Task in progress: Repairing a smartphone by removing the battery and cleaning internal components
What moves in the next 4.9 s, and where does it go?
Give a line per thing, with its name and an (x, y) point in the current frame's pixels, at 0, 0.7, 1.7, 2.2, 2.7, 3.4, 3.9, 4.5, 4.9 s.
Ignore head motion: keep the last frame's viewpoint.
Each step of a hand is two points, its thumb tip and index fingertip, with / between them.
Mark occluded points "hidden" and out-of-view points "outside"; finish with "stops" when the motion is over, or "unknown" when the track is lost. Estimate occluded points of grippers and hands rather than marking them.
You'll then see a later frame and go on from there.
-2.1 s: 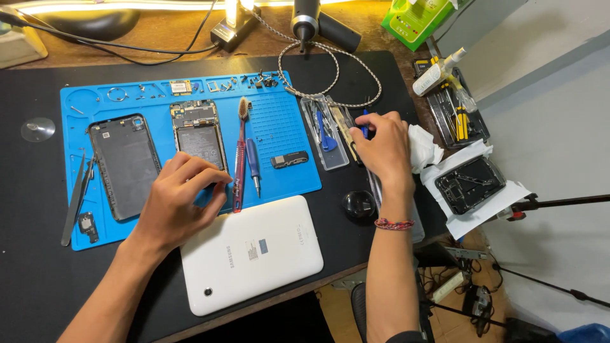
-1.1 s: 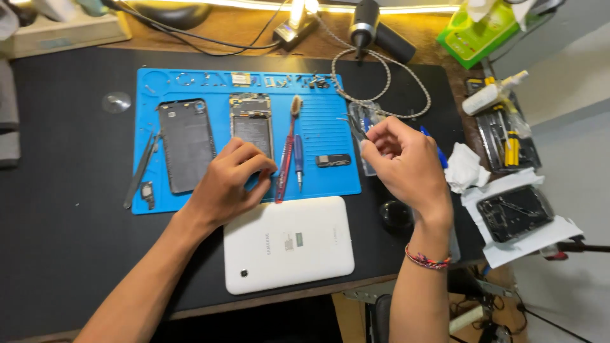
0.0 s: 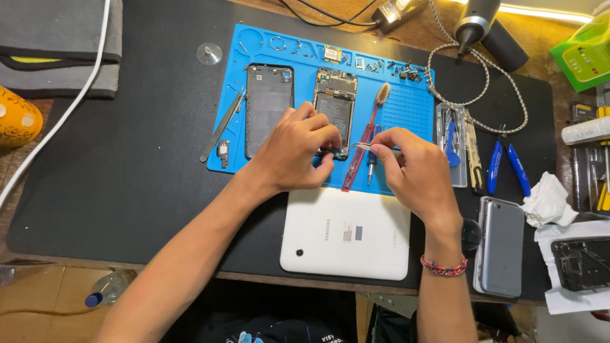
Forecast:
curved metal tweezers: (379, 149) (372, 146) (369, 145) (369, 147) (367, 147) (377, 138) (410, 151) (455, 140) (440, 137)
small blue circuit board: (331, 151) (331, 151) (332, 150) (332, 151) (332, 151) (329, 150) (378, 156) (429, 146) (418, 145)
left hand: (328, 156)/(332, 148) (324, 157)/(335, 140) (323, 158)/(327, 145) (323, 157)/(327, 145) (323, 157)/(326, 146) (327, 158)/(328, 147) (368, 158)/(369, 154) (420, 151)/(430, 145) (409, 144)/(418, 140)
right hand: (376, 143)/(372, 146) (368, 139)/(366, 146) (368, 140)/(364, 144) (365, 137)/(364, 144) (363, 141)/(359, 147) (382, 129)/(370, 135) (386, 157)/(392, 158) (443, 142)/(441, 150) (432, 138)/(429, 147)

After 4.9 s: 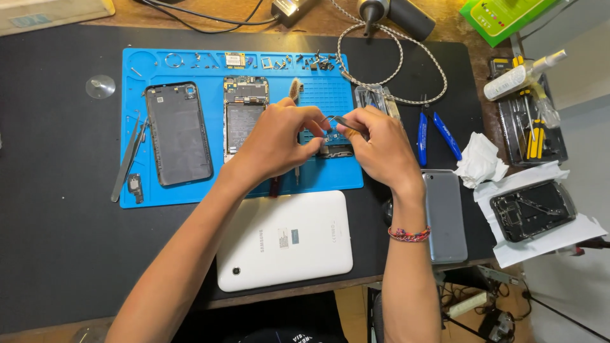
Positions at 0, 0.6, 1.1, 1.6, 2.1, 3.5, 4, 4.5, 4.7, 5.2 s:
curved metal tweezers: (349, 125) (357, 121) (363, 126) (362, 125) (372, 110) (338, 136) (337, 134) (339, 130) (339, 127) (328, 106)
left hand: (318, 139)/(326, 132) (333, 129)/(336, 128) (336, 134)/(335, 136) (332, 132)/(331, 136) (317, 81)/(323, 80) (270, 148)/(276, 150) stops
right hand: (341, 127)/(342, 136) (349, 125)/(351, 133) (351, 129)/(359, 139) (348, 132)/(358, 136) (358, 120)/(364, 115) (330, 139)/(333, 136) (331, 138)/(333, 138) (331, 135)/(334, 134) (333, 132)/(334, 131) (322, 109)/(321, 105)

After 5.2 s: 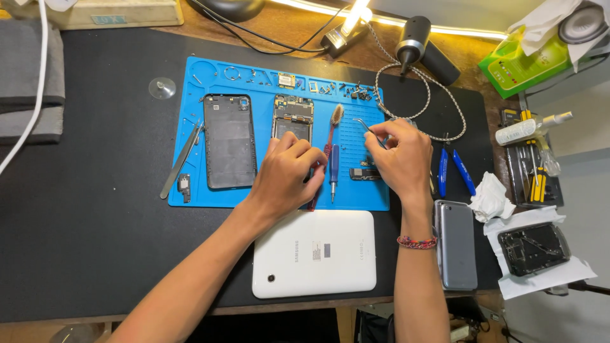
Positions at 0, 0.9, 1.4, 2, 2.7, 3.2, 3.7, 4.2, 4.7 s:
curved metal tweezers: (375, 133) (372, 126) (374, 152) (369, 152) stops
right hand: (369, 135)/(368, 132) (365, 129)/(367, 124) (364, 153)/(368, 152) (361, 155)/(366, 155) (363, 154)/(364, 153) (361, 156)/(363, 156) (359, 151)/(361, 153) (367, 154)/(368, 153) (360, 153)/(363, 154)

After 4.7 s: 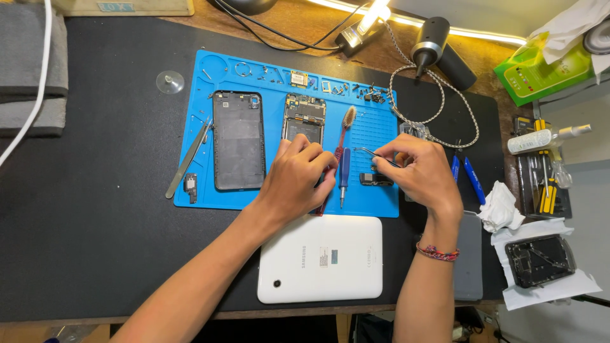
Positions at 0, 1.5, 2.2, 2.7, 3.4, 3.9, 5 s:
curved metal tweezers: (382, 157) (381, 154) (383, 150) (373, 146) (363, 147) (377, 138) (364, 139)
right hand: (374, 159)/(376, 160) (373, 155)/(376, 155) (376, 154)/(377, 153) (356, 149)/(369, 159) (353, 152)/(360, 146) (364, 142)/(373, 146) (354, 141)/(365, 143)

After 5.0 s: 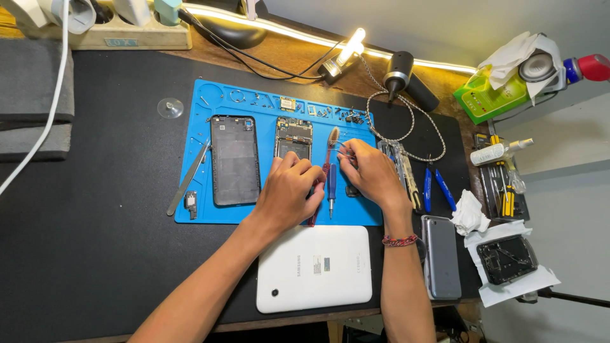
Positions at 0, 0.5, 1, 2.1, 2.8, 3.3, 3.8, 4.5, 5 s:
curved metal tweezers: (348, 155) (363, 156) (370, 160) (372, 164) (363, 154) (364, 154) stops
right hand: (340, 158)/(349, 160) (352, 159)/(355, 151) (355, 160)/(359, 156) (360, 164)/(360, 162) (352, 148)/(355, 148) (351, 148)/(354, 147) (353, 150)/(355, 147) (351, 162)/(353, 159) (354, 156)/(354, 154)

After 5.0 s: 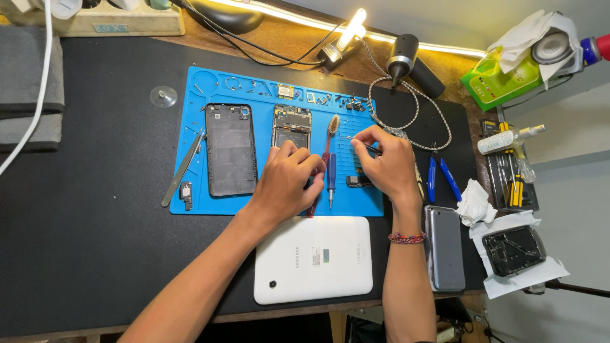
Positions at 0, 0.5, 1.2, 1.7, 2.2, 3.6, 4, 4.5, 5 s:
curved metal tweezers: (367, 146) (366, 145) (365, 151) (367, 147) (367, 144) (337, 179) (337, 178) (339, 175) (366, 136)
left hand: (317, 172)/(317, 175) (318, 173)/(318, 174) (317, 173)/(317, 175) (317, 174)/(317, 175) (317, 173)/(317, 174) (272, 134)/(276, 132) (273, 135)/(278, 134) (275, 137)/(280, 135) (282, 145)/(287, 143)
right hand: (354, 144)/(354, 142) (354, 145)/(356, 140) (351, 150)/(353, 147) (354, 146)/(354, 143) (355, 142)/(358, 138) (319, 181)/(316, 182) (321, 181)/(321, 182) (325, 173)/(325, 176) (353, 124)/(354, 126)

